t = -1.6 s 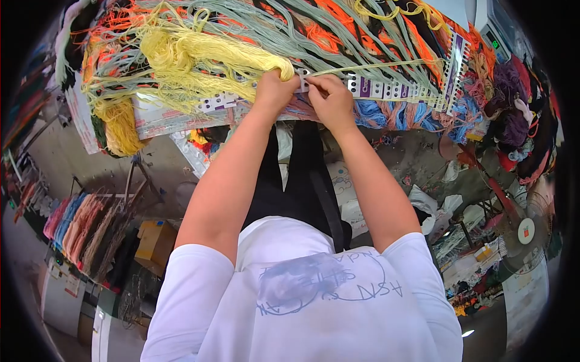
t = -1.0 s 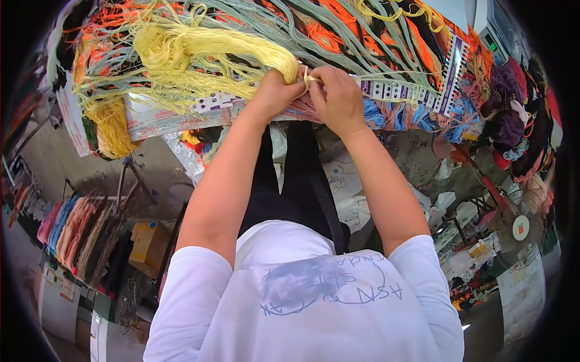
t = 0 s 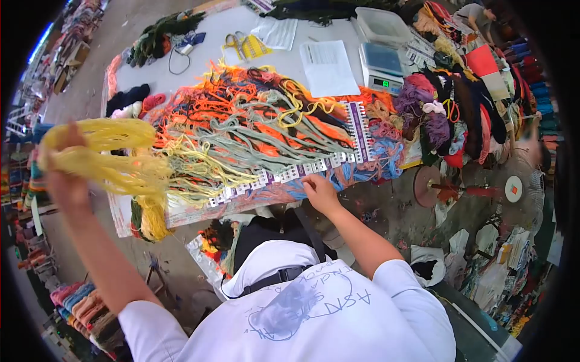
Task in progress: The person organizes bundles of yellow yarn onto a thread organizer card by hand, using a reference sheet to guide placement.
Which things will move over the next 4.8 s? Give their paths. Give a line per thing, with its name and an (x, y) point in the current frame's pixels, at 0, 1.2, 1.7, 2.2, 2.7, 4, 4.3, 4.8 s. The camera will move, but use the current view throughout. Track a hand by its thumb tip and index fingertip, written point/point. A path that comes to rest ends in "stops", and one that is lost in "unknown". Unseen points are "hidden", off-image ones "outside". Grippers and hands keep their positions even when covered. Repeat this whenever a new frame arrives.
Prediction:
large yellow yarn bundle: (109, 149) (207, 211) (228, 198) (230, 200) (226, 201) (237, 187) (196, 175) (200, 151)
thin bunch of yellow strands: hidden hidden hidden hidden hidden (299, 209) (382, 191) (385, 139)
left hand: (59, 148)/(69, 129) (222, 214)/(237, 191) (243, 200)/(259, 176) (255, 202)/(264, 177) (259, 211)/(262, 177) (214, 191)/(232, 179) (117, 161)/(118, 166) (223, 155)/(226, 156)
right hand: (304, 184)/(303, 181) (253, 219)/(246, 217) (278, 209)/(269, 202) (285, 209)/(278, 201) (282, 216)/(279, 208) (336, 184)/(325, 185) (451, 167)/(448, 166) (391, 152)/(386, 149)

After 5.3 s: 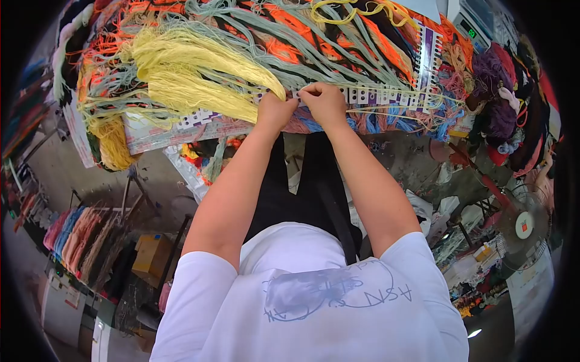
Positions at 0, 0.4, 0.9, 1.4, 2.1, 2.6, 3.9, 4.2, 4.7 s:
large yellow yarn bundle: (208, 68) (205, 70) (192, 70) (205, 66) (92, 127) hidden hidden hidden hidden
white and purple thread organizer card: (297, 96) (295, 99) (296, 98) (301, 98) (314, 92) stops
thin bunch of yellow strands: (372, 89) (358, 88) (293, 93) (303, 92) hidden hidden hidden hidden hidden
left hand: (296, 100)/(289, 99) (292, 98)/(294, 98) (231, 86)/(241, 82) (291, 94)/(291, 92) (117, 121)/(184, 89) unknown
right hand: (300, 93)/(304, 92) (299, 99)/(300, 95) (312, 102)/(313, 93) (309, 96)/(310, 90) (276, 132)/(277, 107) outside unknown

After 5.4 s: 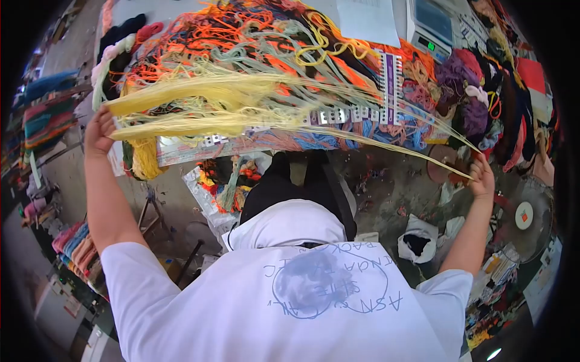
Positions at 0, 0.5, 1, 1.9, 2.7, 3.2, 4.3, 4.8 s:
large yellow yarn bundle: (190, 102) (220, 92) (233, 98) (230, 100) (191, 99) (200, 173) (201, 200) (200, 201)
white and purple thread organizer card: (313, 118) (313, 118) (299, 122) (297, 118) (315, 117) stops
thin bunch of yellow strands: (412, 152) (407, 105) (345, 108) (299, 117) hidden hidden hidden hidden
left hand: (104, 105)/(102, 112) (259, 105)/(262, 103) (293, 120)/(293, 121) (276, 116)/(282, 108) (192, 82)/(196, 75) (198, 156)/(256, 135) (229, 222)/(258, 162) (240, 226)/(261, 168)
right hand: (483, 157)/(483, 160) (389, 116)/(385, 112) (300, 117)/(302, 118) (309, 117)/(309, 114) (298, 111)/(300, 106) (260, 179)/(252, 172) (288, 213)/(266, 205) (277, 225)/(269, 210)

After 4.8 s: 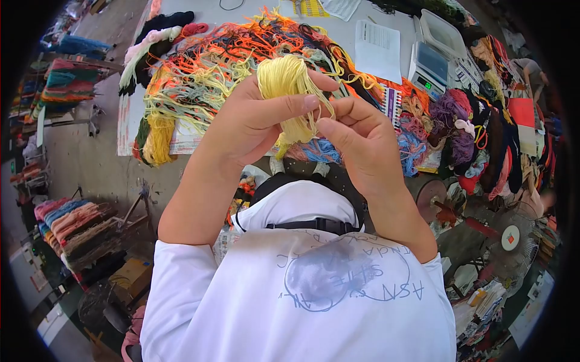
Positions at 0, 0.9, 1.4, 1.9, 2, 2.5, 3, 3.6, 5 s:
large yellow yarn bundle: (286, 89) (287, 83) (216, 94) (249, 87) (254, 98) (259, 107) (256, 103) (257, 100) (323, 76)
white and purple thread organizer card: (325, 130) (325, 130) (325, 130) (325, 130) (325, 130) (314, 131) (312, 130) (314, 133) (324, 133)
thin bunch of yellow strands: hidden hidden (445, 167) (401, 121) (360, 112) (346, 118) (309, 126) (309, 126) hidden
left hand: (313, 100)/(326, 82) (306, 100)/(315, 79) (129, 67)/(129, 72) (285, 113)/(287, 112) (300, 128)/(301, 127) (311, 134)/(312, 134) (280, 119)/(283, 117) (282, 114)/(282, 115) (339, 68)/(358, 73)
right hand: (327, 119)/(320, 114) (330, 123)/(327, 122) (493, 196)/(492, 199) (378, 135)/(375, 134) (343, 129)/(342, 130) (319, 132)/(319, 132) (323, 132)/(321, 125) (326, 130)/(326, 127) (356, 102)/(353, 98)

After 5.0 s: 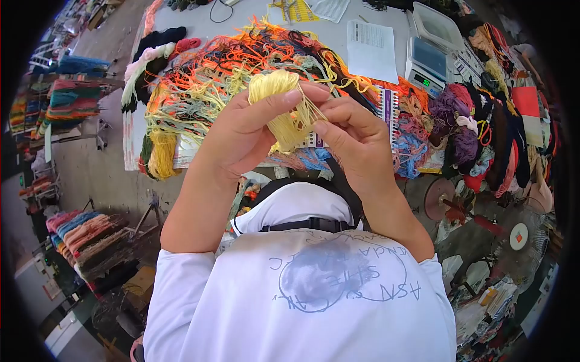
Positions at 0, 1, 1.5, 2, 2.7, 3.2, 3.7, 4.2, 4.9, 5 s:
large yellow yarn bundle: (279, 104) (311, 94) (317, 96) (329, 94) (235, 113) (264, 108) (265, 114) (273, 120) stops
white and purple thread organizer card: (313, 140) (313, 140) (313, 140) (313, 140) (313, 140) (313, 140) (313, 140) (326, 141) stops
thin bunch of yellow strands: hidden hidden hidden hidden (429, 169) (422, 127) (358, 125) (357, 125) (325, 134) (331, 134)
left hand: (293, 95)/(319, 93) (340, 113)/(344, 84) (353, 128)/(350, 77) (364, 124)/(357, 76) (161, 95)/(158, 99) (302, 125)/(303, 127) (310, 112)/(309, 111) (325, 139)/(325, 140) (291, 125)/(297, 123) (309, 129)/(313, 124)
right hand: (319, 126)/(317, 121) (348, 130)/(348, 128) (359, 132)/(361, 131) (366, 130)/(366, 128) (482, 171)/(480, 171) (408, 144)/(404, 139) (334, 136)/(335, 136) (331, 138)/(333, 139) (342, 137)/(341, 131) (343, 135)/(342, 129)

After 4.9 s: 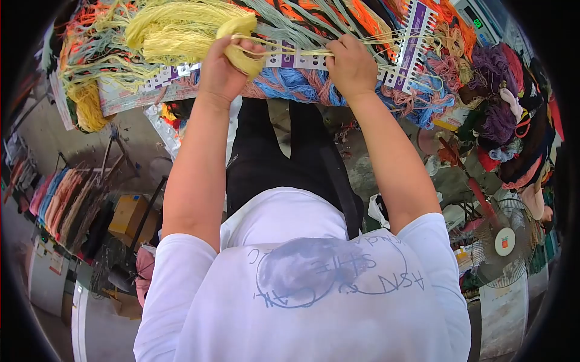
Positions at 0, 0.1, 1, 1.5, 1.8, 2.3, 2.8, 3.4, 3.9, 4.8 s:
large yellow yarn bundle: (195, 32) (197, 30) (75, 70) hidden hidden hidden hidden (146, 71) (168, 20) (214, 28)
white and purple thread organizer card: (299, 57) (303, 58) (342, 64) (342, 64) (342, 64) (342, 64) (342, 64) (342, 64) (342, 64) (319, 62)
thin bunch of yellow strands: hidden hidden hidden hidden hidden hidden hidden (437, 152) (476, 122) (379, 68)
left hand: (232, 39)/(245, 33) (266, 44)/(275, 35) (82, 28)/outside unknown
right hand: (332, 57)/(331, 46) (333, 55)/(333, 45) (337, 58)/(345, 44) outside outside unknown

